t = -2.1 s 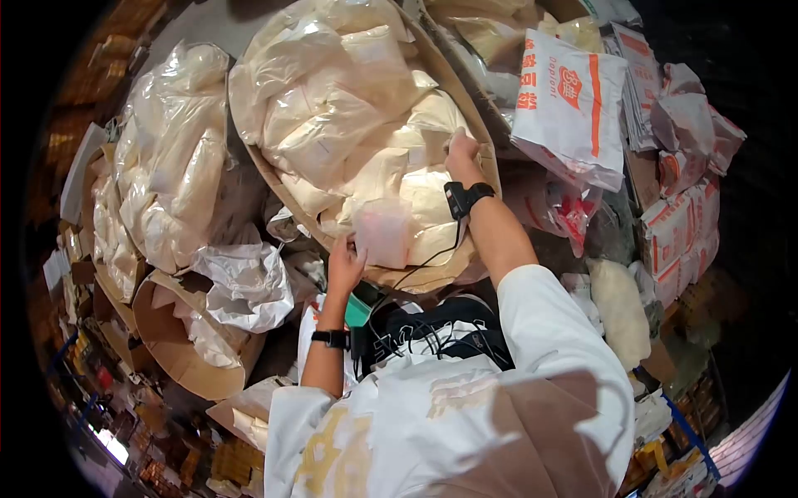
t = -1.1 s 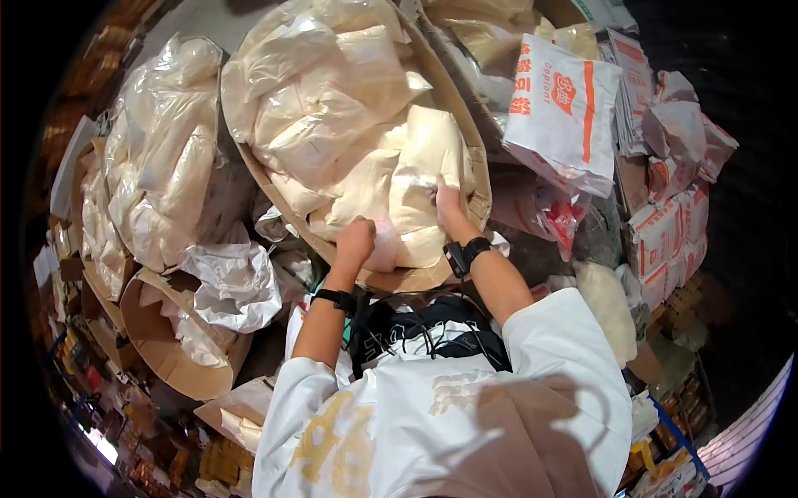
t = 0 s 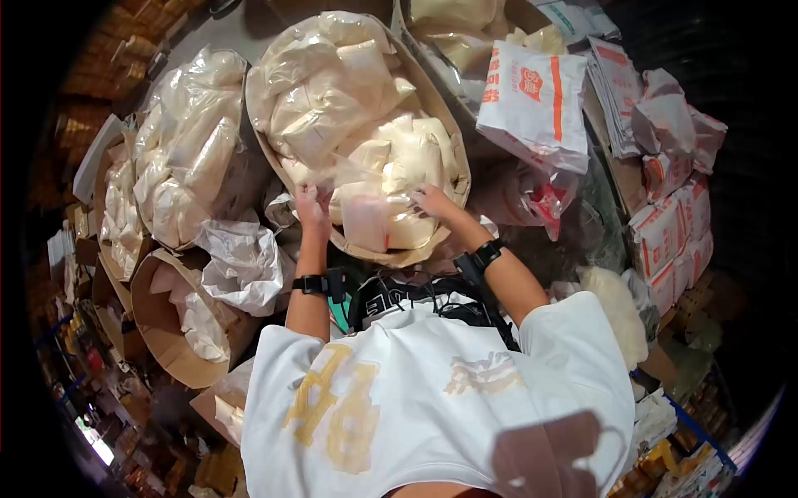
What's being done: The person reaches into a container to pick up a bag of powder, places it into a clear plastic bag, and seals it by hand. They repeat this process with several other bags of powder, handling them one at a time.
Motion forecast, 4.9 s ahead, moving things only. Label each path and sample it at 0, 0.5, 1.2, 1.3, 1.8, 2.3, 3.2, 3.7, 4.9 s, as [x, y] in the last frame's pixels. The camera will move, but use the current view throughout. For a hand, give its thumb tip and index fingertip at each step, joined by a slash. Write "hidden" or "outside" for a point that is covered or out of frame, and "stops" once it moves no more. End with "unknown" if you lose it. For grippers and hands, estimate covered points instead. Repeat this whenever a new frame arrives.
clear plastic zip bag: [353, 203] [343, 202] [353, 194] [367, 200] [376, 231] [379, 242] stops
left hand: [313, 182]/[315, 182] [303, 196]/[307, 195] [349, 195]/[322, 188] [376, 198]/[365, 185] [371, 221]/[370, 207] [377, 230]/[377, 216] [373, 233]/[372, 225] [372, 232]/[373, 223] [374, 242]/[370, 228]
right hand: [409, 192]/[407, 197] [391, 173]/[376, 189] [390, 186]/[386, 172] [389, 200]/[387, 185] [377, 210]/[374, 212] [377, 217]/[376, 217] [373, 223]/[375, 224] [376, 223]/[375, 224] [365, 218]/[371, 215]

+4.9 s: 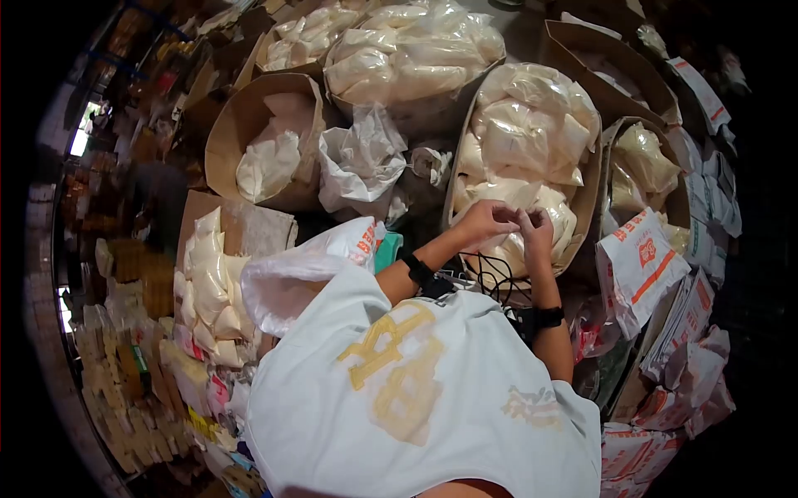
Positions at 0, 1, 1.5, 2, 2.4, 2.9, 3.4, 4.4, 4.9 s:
clear plastic zip bag: [514, 230] [514, 232] [512, 233] [524, 242] [524, 243] [519, 238] [490, 226] [472, 225] [477, 227]
left hand: [515, 227]/[518, 219] [514, 224]/[514, 219] [516, 224]/[517, 219] [532, 232]/[533, 231] [534, 236]/[536, 232] [528, 231]/[532, 229] [485, 225]/[486, 216] [468, 233]/[466, 223] [476, 231]/[476, 222]
right hand: [521, 210]/[525, 213] [518, 216]/[517, 218] [521, 219]/[519, 220] [540, 233]/[539, 234] [543, 234]/[541, 236] [534, 226]/[534, 228] [494, 211]/[493, 212] [471, 219]/[470, 221] [474, 221]/[467, 220]

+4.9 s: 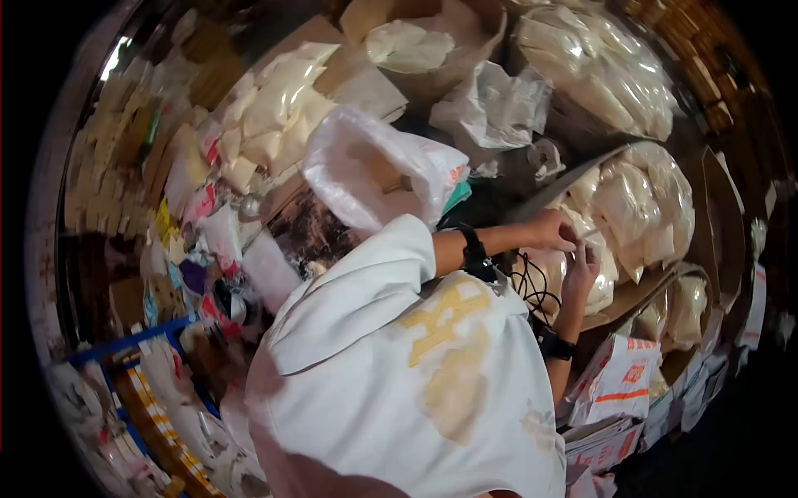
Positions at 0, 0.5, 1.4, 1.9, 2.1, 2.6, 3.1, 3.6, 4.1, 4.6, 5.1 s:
clear plastic zip bag: [576, 247] [575, 264] [578, 262] [576, 262] [579, 264] [577, 242] [573, 238] [563, 214] [565, 212] [574, 230] [576, 235]
left hand: [571, 249]/[575, 242] [583, 255]/[588, 256] [586, 255]/[590, 255] [591, 259]/[589, 256] [592, 255]/[589, 253] [582, 210]/[575, 207] [566, 218]/[567, 211] [553, 193]/[553, 188] [554, 195]/[554, 192] [574, 216]/[574, 214] [576, 223]/[576, 222]
right hand: [581, 240]/[576, 235] [593, 256]/[588, 254] [592, 254]/[587, 255] [588, 253]/[582, 253] [594, 257]/[583, 256] [586, 261]/[580, 267] [578, 256]/[574, 259] [576, 288]/[580, 266] [579, 278]/[581, 267] [619, 281]/[613, 284] [581, 272]/[607, 267]

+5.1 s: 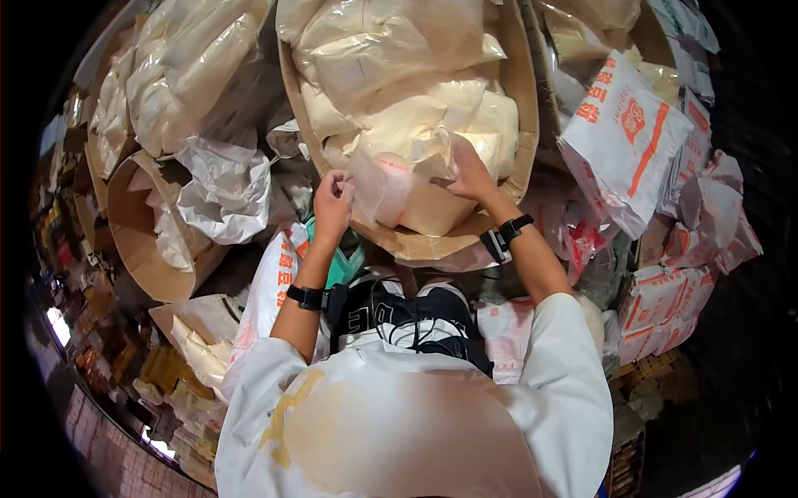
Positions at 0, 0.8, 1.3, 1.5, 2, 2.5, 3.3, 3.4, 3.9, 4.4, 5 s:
clear plastic zip bag: [372, 186] [371, 175] [371, 168] [377, 167] [378, 181] [367, 185] [376, 183] [377, 182] [381, 180] stops
small bag of cream powder: [439, 184] [446, 167] [406, 227] [398, 226] [389, 243] [395, 229] [404, 231] [403, 232] [401, 231] [396, 240] [399, 248]
left hand: [352, 183]/[351, 181] [353, 173]/[355, 166] [378, 182]/[394, 173] [376, 190]/[401, 189] [376, 197]/[398, 195] [378, 201]/[392, 195] [381, 204]/[384, 196] [379, 202]/[382, 195] [377, 197]/[380, 192] [378, 195]/[383, 194] [391, 207]/[388, 213]
right hand: [435, 179]/[444, 133] [471, 133]/[455, 120] [398, 193]/[389, 185] [388, 195]/[395, 173] [410, 199]/[423, 167] [412, 177]/[393, 179] [411, 185]/[395, 188] [406, 194]/[394, 195] [419, 189]/[394, 196] [398, 214]/[393, 203] [409, 214]/[397, 213]

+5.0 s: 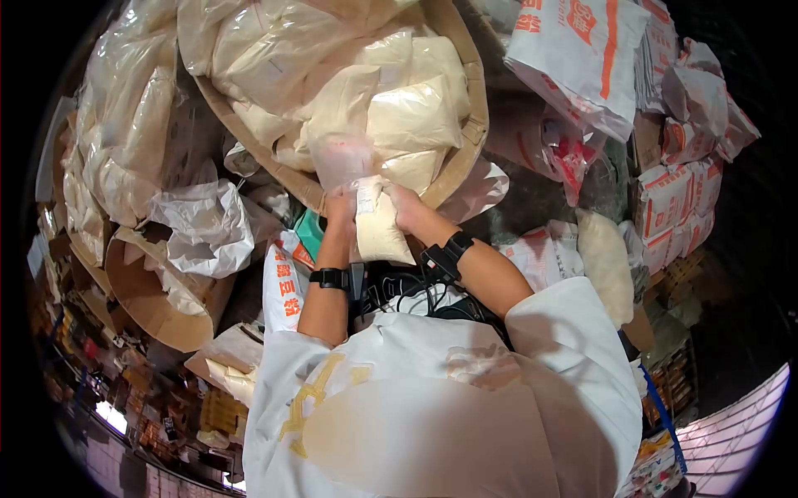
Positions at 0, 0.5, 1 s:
small bag of cream powder: [379, 222] [392, 223] [391, 202]
left hand: [357, 184]/[356, 191] [375, 183]/[391, 181] [364, 182]/[381, 172]
right hand: [380, 184]/[368, 188] [396, 180]/[380, 183] [400, 171]/[410, 171]

